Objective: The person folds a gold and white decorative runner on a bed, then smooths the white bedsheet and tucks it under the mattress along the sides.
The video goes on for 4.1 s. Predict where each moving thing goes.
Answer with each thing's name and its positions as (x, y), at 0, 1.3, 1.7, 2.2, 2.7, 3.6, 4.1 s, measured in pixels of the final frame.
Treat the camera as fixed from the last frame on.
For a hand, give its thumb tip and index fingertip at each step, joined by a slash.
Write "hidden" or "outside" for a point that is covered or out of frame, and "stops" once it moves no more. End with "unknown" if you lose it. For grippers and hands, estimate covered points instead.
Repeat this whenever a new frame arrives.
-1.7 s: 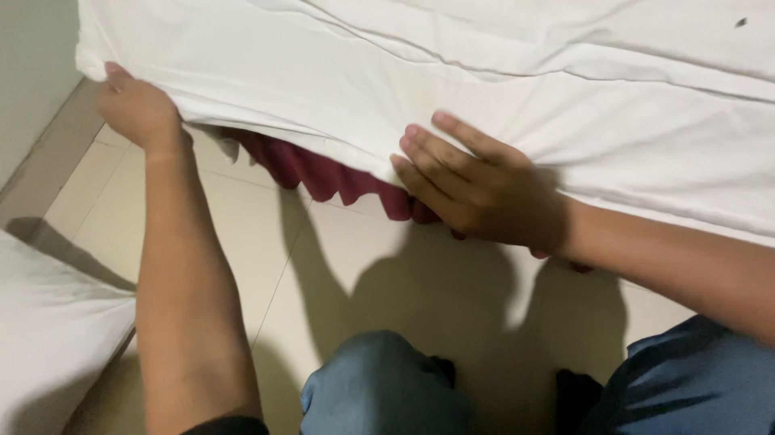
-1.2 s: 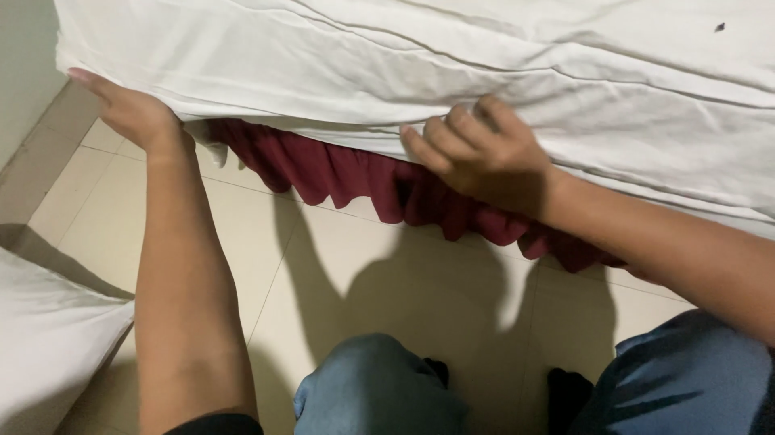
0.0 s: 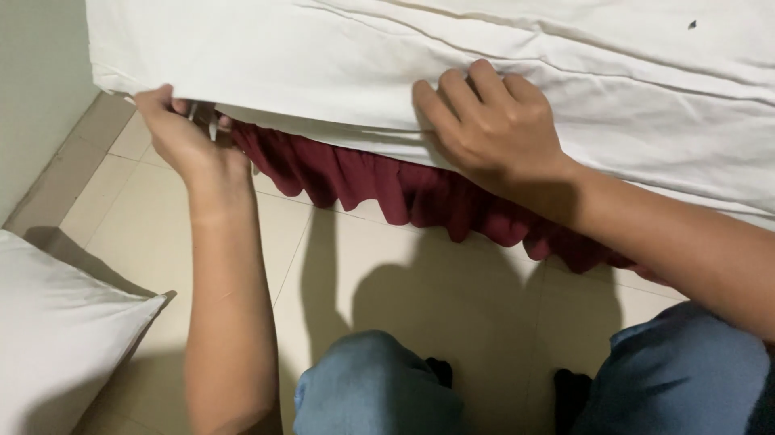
white bedsheet: (472, 60) (482, 79) (487, 84) (475, 101) (473, 120) (723, 107) outside
left hand: (159, 86)/(173, 110) (289, 125)/(254, 108) (179, 73)/(199, 3) (174, 73)/(173, 39) (192, 108)/(198, 77) (594, 185)/(655, 120) (763, 178)/outside
right hand: (427, 104)/(432, 89) (432, 138)/(453, 136) (395, 94)/(361, 71) (373, 156)/(353, 134) (387, 181)/(372, 162) (677, 168)/(680, 133) (693, 182)/(699, 147)

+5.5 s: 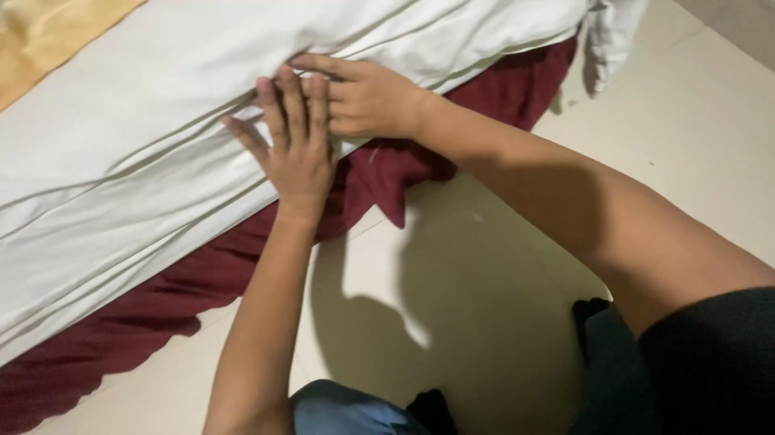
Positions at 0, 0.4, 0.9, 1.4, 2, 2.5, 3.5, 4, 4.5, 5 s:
white bedsheet: (206, 115) (340, 40) (298, 80) (259, 136) (274, 110) (301, 90) (282, 94) (252, 96) (268, 66) (290, 63)
left hand: (313, 114)/(316, 79) (297, 108)/(319, 58) (325, 94)/(346, 46) (338, 118)/(350, 85) (383, 92)/(397, 61) (379, 103)/(417, 54) (351, 125)/(388, 86) (318, 131)/(344, 87) (375, 110)/(409, 59) (373, 120)/(407, 73)
right hand: (334, 119)/(328, 112) (405, 34)/(381, 26) (422, 32)/(393, 22) (463, 38)/(431, 25) (499, 32)/(464, 27) (546, 35)/(520, 20) outside (630, 31)/(633, 25) (549, 66)/(548, 54) (552, 21)/(542, 3)

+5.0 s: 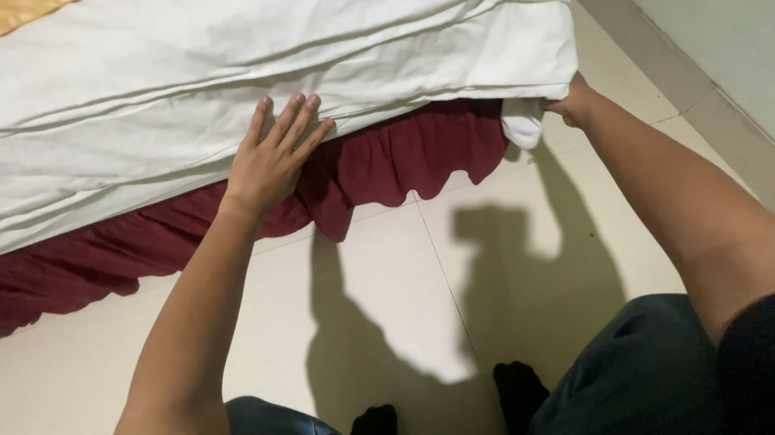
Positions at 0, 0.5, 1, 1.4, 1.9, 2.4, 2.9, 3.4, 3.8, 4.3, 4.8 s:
white bedsheet: (242, 85) (240, 86) (244, 95) (251, 97) (248, 96) (252, 87) (228, 73) (167, 103) (131, 136) (89, 159) (81, 136)
left hand: (297, 159)/(333, 121) (302, 163)/(336, 123) (432, 108)/(467, 73) (408, 111)/(447, 72) (398, 118)/(436, 80) (396, 124)/(430, 86) (371, 141)/(409, 102) (253, 172)/(288, 139) (98, 198)/(94, 163) (94, 193)/(40, 159) (64, 155)/(11, 110)
right hand: (519, 84)/(515, 62) (511, 119)/(529, 96) (493, 92)/(515, 55) (500, 125)/(506, 82) (498, 44)/(574, 26) (554, 42)/(567, 28) (519, 62)/(469, 29) (476, 105)/(464, 50) (309, 136)/(257, 116) (169, 197)/(101, 142) (84, 127)/outside

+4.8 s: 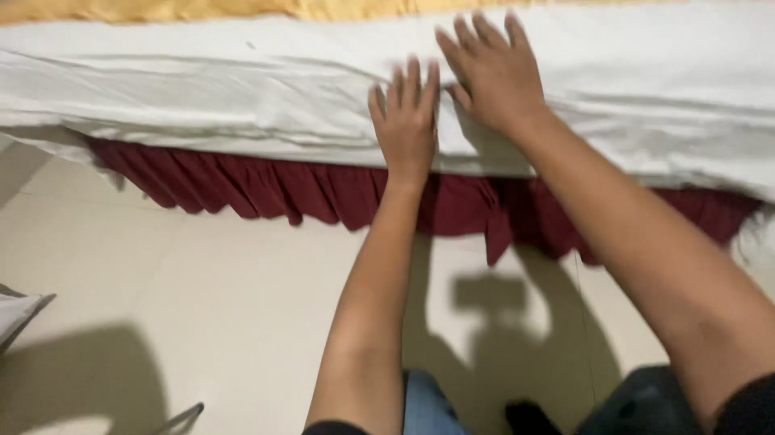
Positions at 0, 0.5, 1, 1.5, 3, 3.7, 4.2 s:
white bedsheet: (448, 91) (444, 88) (509, 75) (398, 85) (356, 109) (301, 88) (259, 87)
left hand: (419, 98)/(429, 57) (388, 100)/(401, 53) (375, 73)/(383, 65) (369, 90)/(375, 22) (200, 104)/(202, 89) (194, 99)/(188, 42) (179, 88)/(186, 58)
right hand: (451, 84)/(441, 26) (451, 80)/(453, 20) (433, 61)/(420, 49) (417, 63)/(422, 48) (221, 96)/(223, 101) (212, 106)/(220, 51) (216, 88)/(220, 61)

